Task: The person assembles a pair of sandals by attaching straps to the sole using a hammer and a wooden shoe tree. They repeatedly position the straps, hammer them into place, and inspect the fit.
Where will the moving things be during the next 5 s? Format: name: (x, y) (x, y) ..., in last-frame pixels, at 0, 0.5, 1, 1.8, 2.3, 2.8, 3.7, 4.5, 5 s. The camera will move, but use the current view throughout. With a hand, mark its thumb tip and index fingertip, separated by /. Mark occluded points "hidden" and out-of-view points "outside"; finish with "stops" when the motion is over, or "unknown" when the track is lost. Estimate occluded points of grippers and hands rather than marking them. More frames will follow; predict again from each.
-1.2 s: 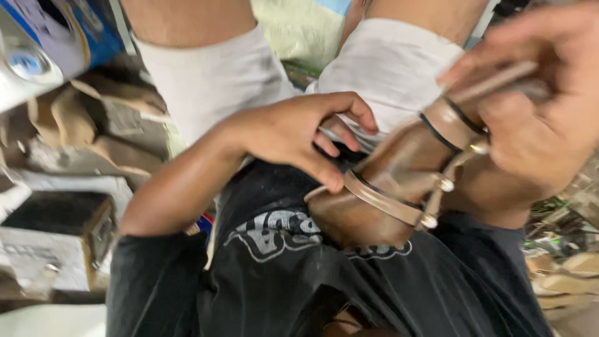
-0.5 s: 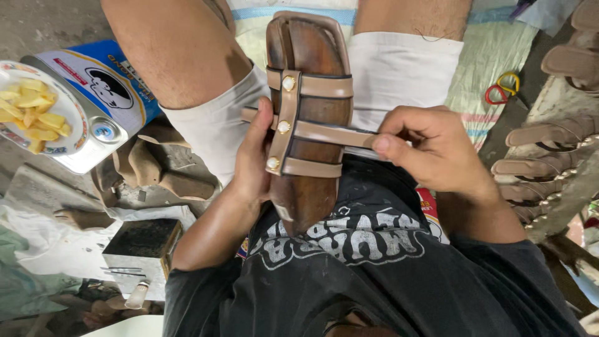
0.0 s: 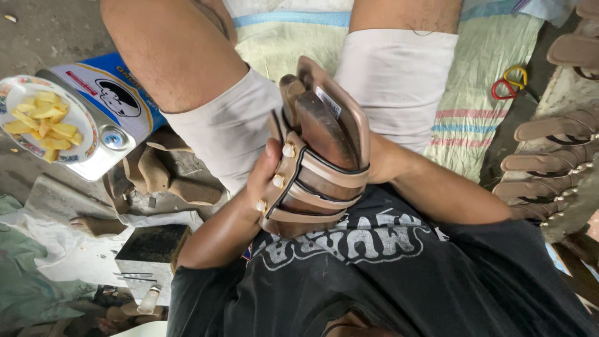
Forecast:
tan strapped sandal on wooden last: (316, 152) (377, 142) (393, 167) (366, 178) (321, 20) (307, 7) (311, 14) (309, 8) (307, 31)
hammer with wooden handle: hidden hidden hidden (413, 87) (412, 85) (556, 6) (387, 88) (536, 2) outside
left hand: (270, 137)/(321, 140) (337, 134)/(344, 122) (357, 166)/(396, 135) (311, 181)/(385, 107) (255, 42)/outside (233, 3)/outside (248, 14)/outside (230, 2)/outside (227, 46)/(220, 15)
right hand: (332, 173)/(319, 75) (436, 28)/(404, 34) (472, 117)/(412, 86) (447, 47)/(444, 53) (383, 72)/(380, 71) (493, 69)/(515, 40) (365, 95)/(356, 75) (486, 86)/(534, 26) (515, 107)/(549, 83)

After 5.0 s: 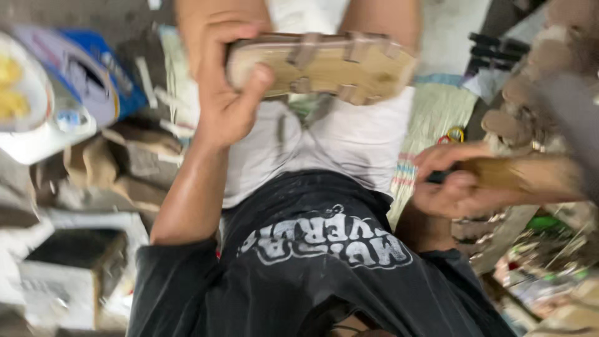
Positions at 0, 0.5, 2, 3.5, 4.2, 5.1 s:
tan strapped sandal on wooden last: (321, 67) (308, 63) (308, 63) (307, 58) (331, 50) (324, 50)
hammer with wooden handle: (548, 159) (515, 113) (399, 115) (397, 93) (416, 92) (443, 104)
white strip of material: hidden hidden (198, 82) (353, 112) (346, 64) (273, 41)
left hand: (252, 62)/(247, 34) (179, 87)/(172, 88) (176, 106)/(166, 99) (268, 89)/(261, 30) (302, 55)/(259, 10) (341, 61)/(392, 5)
right hand: (467, 161)/(490, 148) outside/(557, 101) (353, 141)/(382, 120) (361, 117)/(371, 100) (370, 102)/(396, 82) (417, 119)/(407, 116)

